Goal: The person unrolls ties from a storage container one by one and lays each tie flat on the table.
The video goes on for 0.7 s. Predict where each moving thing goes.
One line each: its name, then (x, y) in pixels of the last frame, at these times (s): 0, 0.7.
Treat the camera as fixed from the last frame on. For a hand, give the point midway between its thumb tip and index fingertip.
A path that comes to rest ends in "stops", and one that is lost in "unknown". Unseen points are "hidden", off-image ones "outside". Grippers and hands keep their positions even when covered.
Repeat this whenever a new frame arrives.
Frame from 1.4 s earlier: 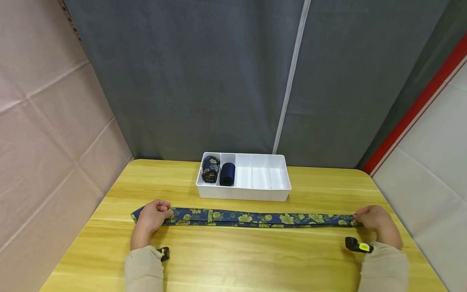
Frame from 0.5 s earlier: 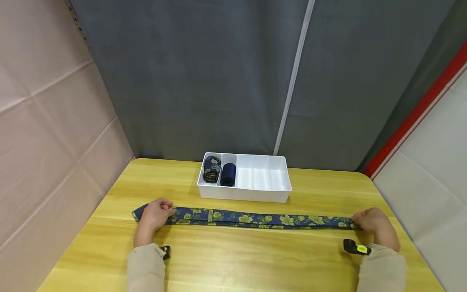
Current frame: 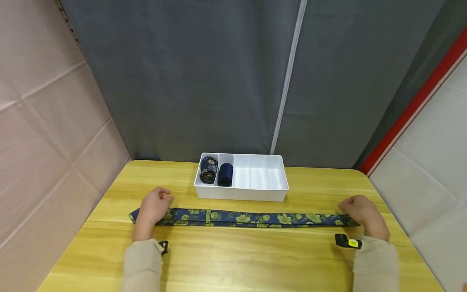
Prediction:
left hand: (170, 195) (186, 170)

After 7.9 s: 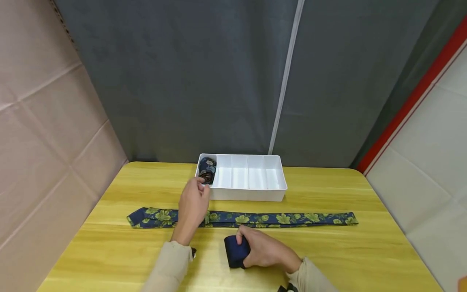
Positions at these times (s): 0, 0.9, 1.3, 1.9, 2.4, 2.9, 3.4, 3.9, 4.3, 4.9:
left hand: (206, 184) (226, 252) (227, 252) (232, 253) (232, 252) (228, 258) (227, 258) (224, 260) stops

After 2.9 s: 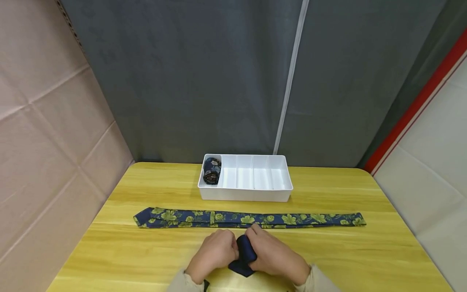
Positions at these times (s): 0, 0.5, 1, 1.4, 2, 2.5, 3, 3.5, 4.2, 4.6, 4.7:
solid navy tie: (245, 254) (243, 260) (242, 259) (242, 259) (244, 259) (247, 259) (251, 258) (251, 258) (254, 258) (257, 257) (257, 257)
right hand: (245, 256) (243, 258) (246, 259) (245, 258) (249, 259) (257, 253) (267, 255) (265, 255) (272, 255) (280, 255) (283, 253)

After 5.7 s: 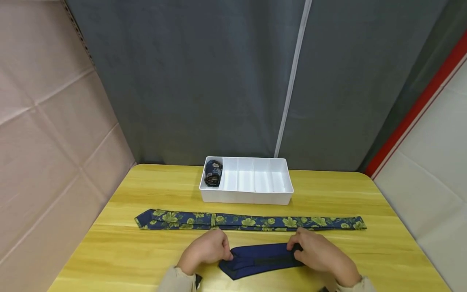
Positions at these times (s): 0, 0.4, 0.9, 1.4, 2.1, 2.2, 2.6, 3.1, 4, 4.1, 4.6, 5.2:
solid navy tie: (261, 259) (264, 258) (270, 258) (273, 257) (276, 256) (277, 257) (279, 257) (284, 256) (291, 258) (289, 257) (277, 254) (273, 250)
left hand: (229, 263) (229, 263) (229, 262) (228, 262) (228, 262) (228, 262) (229, 262) (229, 262) (224, 261) (221, 260) (204, 253) (197, 250)
right hand: (291, 256) (296, 251) (310, 249) (313, 247) (319, 251) (321, 250) (325, 251) (340, 252) (363, 244) (363, 244) (351, 244) (345, 244)

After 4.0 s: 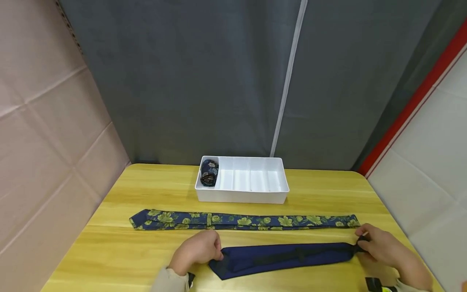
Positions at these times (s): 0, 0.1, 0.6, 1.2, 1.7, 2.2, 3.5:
solid navy tie: (287, 256) (285, 256) (273, 253) (269, 249) stops
left hand: (220, 260) (217, 260) (200, 253) (193, 250) (194, 249) (199, 205) (205, 181)
right hand: (357, 242) (357, 242) (345, 242) (340, 242) (339, 242) (339, 231) (271, 188)

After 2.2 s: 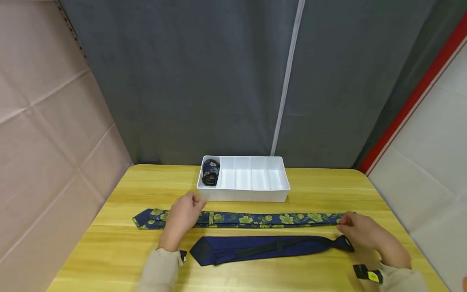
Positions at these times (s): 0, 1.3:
left hand: (201, 204) (207, 180)
right hand: (340, 228) (272, 186)

